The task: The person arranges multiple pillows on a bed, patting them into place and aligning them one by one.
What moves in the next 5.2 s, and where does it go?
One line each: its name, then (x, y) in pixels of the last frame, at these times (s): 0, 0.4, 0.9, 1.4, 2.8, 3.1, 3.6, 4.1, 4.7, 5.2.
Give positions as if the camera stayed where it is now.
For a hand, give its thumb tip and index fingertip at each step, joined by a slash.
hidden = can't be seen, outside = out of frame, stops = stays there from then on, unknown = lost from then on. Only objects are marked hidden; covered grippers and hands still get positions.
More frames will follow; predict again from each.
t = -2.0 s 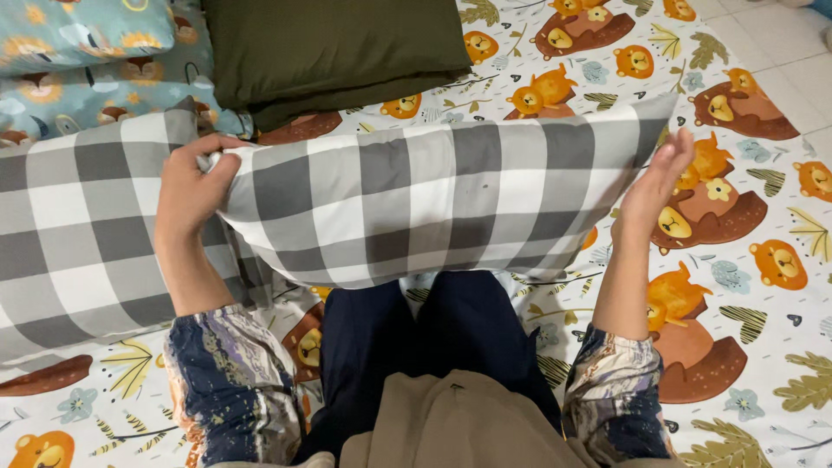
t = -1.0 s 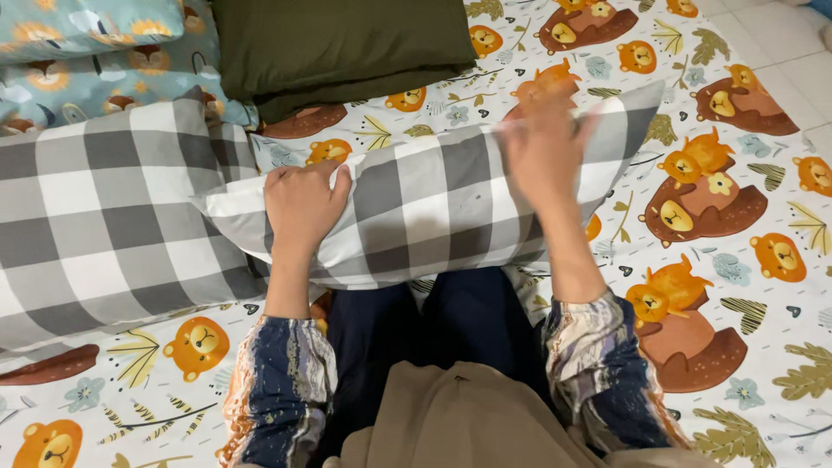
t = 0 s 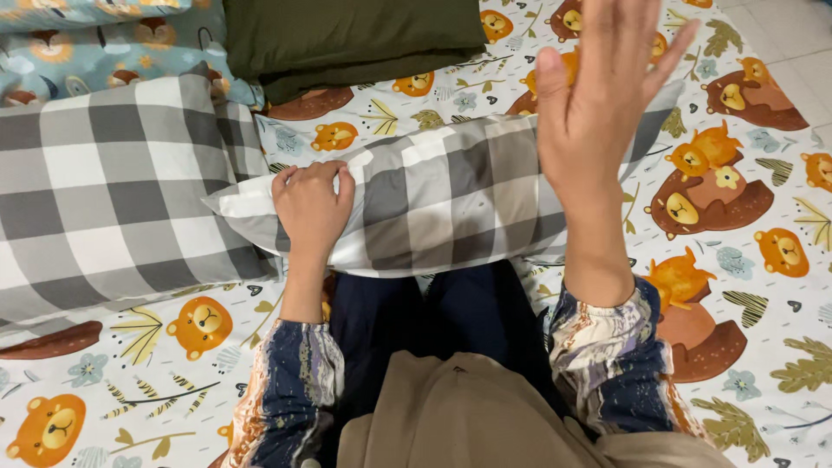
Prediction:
left hand: (343, 168)/(341, 171) (347, 160)/(341, 172) (356, 177)/(345, 164) (357, 169)/(347, 167) (336, 177)/(334, 175) (355, 178)/(347, 178) (292, 169)/(285, 186) (288, 176)/(289, 184) stops
right hand: (531, 75)/(572, 10) (509, 131)/(532, 92) (391, 201)/(395, 160) (478, 170)/(494, 137) (529, 80)/(562, 17) (497, 171)/(514, 139) (409, 180)/(415, 140) (359, 164)/(369, 103) (499, 118)/(524, 67) (512, 95)/(541, 27)

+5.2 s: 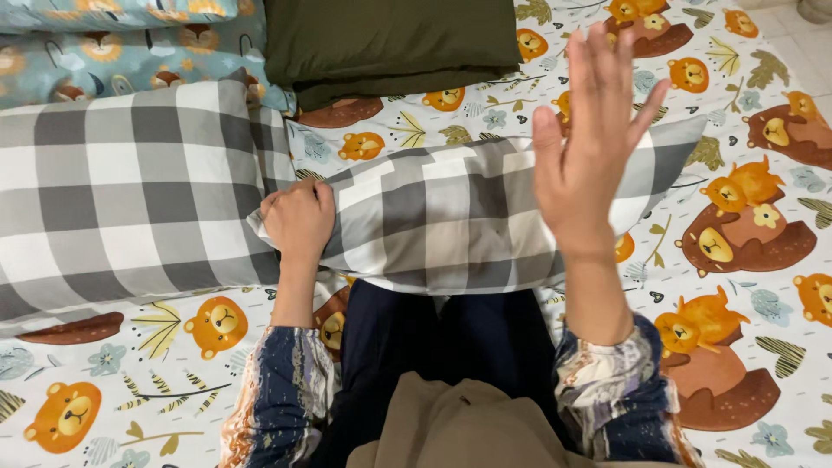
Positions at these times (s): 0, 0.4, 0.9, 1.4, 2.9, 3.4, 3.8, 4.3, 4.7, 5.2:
grey and white checked pillow: (468, 212) (474, 221) (476, 224) (460, 226) (474, 225) (483, 225) (478, 237) (469, 234) (477, 226) (475, 222)
left hand: (318, 184)/(317, 190) (318, 187)/(315, 197) (323, 189)/(316, 198) (320, 186)/(317, 194) (312, 196)/(311, 201) (311, 204)/(309, 211) (323, 202)/(319, 210) (317, 203)/(316, 210) (314, 207)/(312, 209) (326, 205)/(322, 198)
right hand: (545, 118)/(578, 56) (446, 189)/(459, 148) (386, 213)/(391, 175) (513, 194)/(534, 160) (444, 123)/(461, 64) (419, 156)/(430, 98) (456, 197)/(473, 164) (509, 186)/(526, 157) (466, 154)/(484, 98) (491, 155)/(507, 132)

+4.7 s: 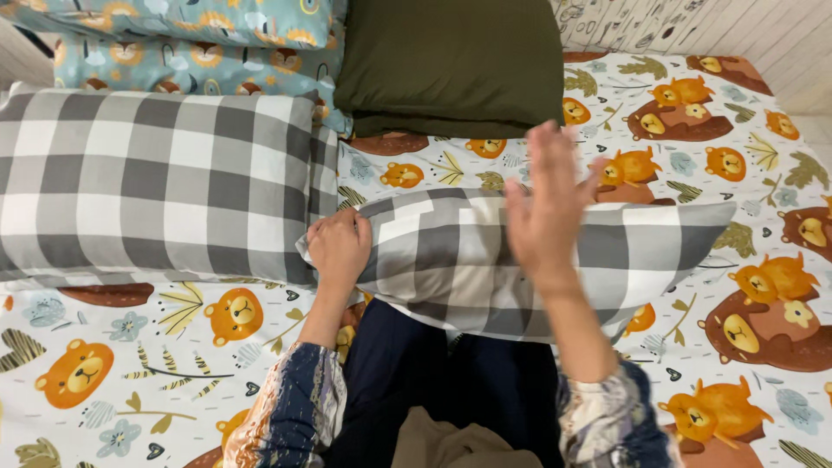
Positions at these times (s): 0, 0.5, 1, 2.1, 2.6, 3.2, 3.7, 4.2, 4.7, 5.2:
grey and white checked pillow: (507, 260) (507, 256) (503, 265) (488, 256) (490, 259) (496, 265) (504, 264) (502, 252) stops
left hand: (359, 216)/(356, 217) (373, 215)/(371, 208) (419, 177)/(411, 169) (406, 197)/(400, 198) (397, 192)/(394, 194) (397, 189)/(394, 192) (400, 190)/(396, 192) (348, 204)/(344, 202) (357, 204)/(353, 208) (350, 200)/(347, 203)
right hand: (513, 190)/(538, 143) (530, 196)/(548, 178) (520, 230)/(538, 206) (583, 229)/(605, 214) (564, 224)/(593, 196) (542, 226)/(569, 193) (513, 203)/(541, 154) (477, 186)/(494, 136) (481, 205)/(504, 148) (583, 205)/(612, 165)

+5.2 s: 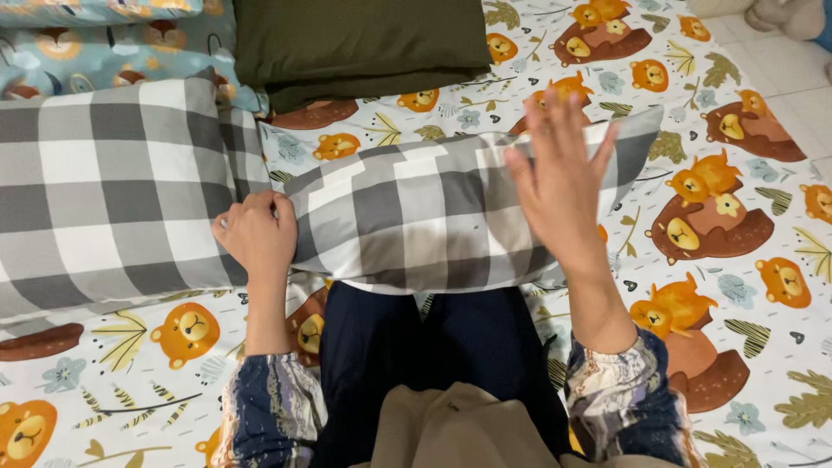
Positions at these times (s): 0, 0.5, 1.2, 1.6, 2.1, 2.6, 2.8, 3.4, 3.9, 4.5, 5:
grey and white checked pillow: (449, 211) (453, 208) (450, 203) (451, 207) (431, 158) (452, 180) (438, 202) stops
left hand: (278, 192)/(277, 196) (277, 197)/(276, 202) (272, 192)/(271, 197) (272, 186)/(262, 180) (342, 223)/(300, 193) (287, 238)/(284, 229) (253, 222)/(245, 200) (390, 129)/(381, 112) (398, 164)/(392, 166) (388, 166)/(381, 160) (390, 204)/(377, 181)
right hand: (514, 152)/(536, 105) (416, 199)/(430, 153) (543, 137)/(579, 80) (422, 208)/(437, 166) (538, 208)/(575, 192) (596, 193)/(616, 189) (674, 116)/(714, 87) (482, 110)/(489, 83) (491, 154)/(493, 147) (490, 160)/(501, 138) (434, 209)/(441, 180)

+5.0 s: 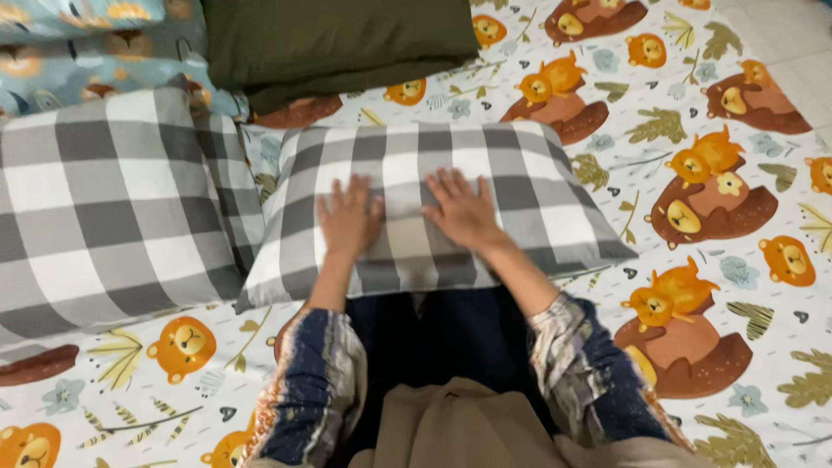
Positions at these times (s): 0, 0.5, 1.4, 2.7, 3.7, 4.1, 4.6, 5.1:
left hand: (377, 205)/(363, 181) (281, 235)/(264, 236) (335, 222)/(316, 197) (333, 240)/(317, 213) (331, 237)/(316, 212) (300, 250)/(279, 231) (204, 191)/(200, 187) (346, 137)/(334, 133)
right hand: (423, 209)/(429, 177) (507, 205)/(523, 178) (516, 111)/(541, 67) (343, 237)/(339, 204) (514, 157)/(536, 117) (546, 216)/(570, 192) (687, 143)/(712, 141) (682, 60)/(730, 17)

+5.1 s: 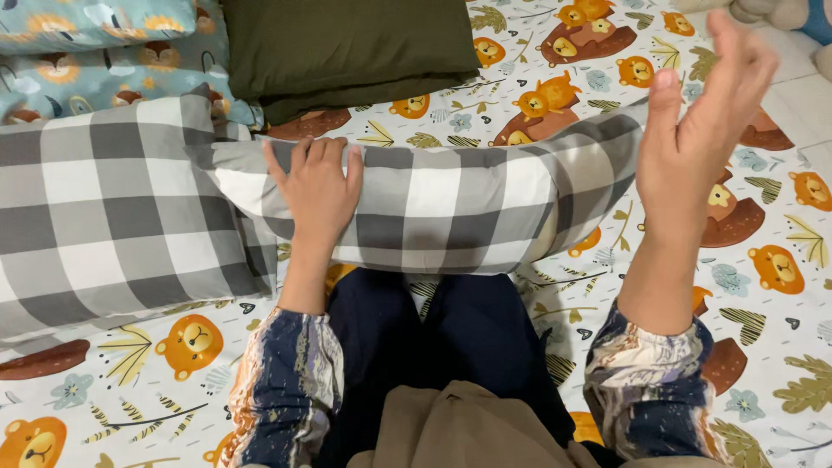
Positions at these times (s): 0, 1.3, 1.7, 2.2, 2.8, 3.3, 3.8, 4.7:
left hand: (357, 148)/(346, 144) (371, 170)/(361, 148) (373, 169)/(362, 147) (374, 170)/(364, 149) (279, 159)/(275, 161) (304, 161)/(301, 164) (297, 160)/(295, 163) (295, 179)/(293, 178)
right hand: (661, 82)/(701, 46) (516, 132)/(538, 89) (541, 106)/(578, 41) (449, 123)/(472, 66) (385, 125)/(411, 56) (374, 155)/(386, 94) (467, 151)/(491, 102) (471, 176)/(492, 153)

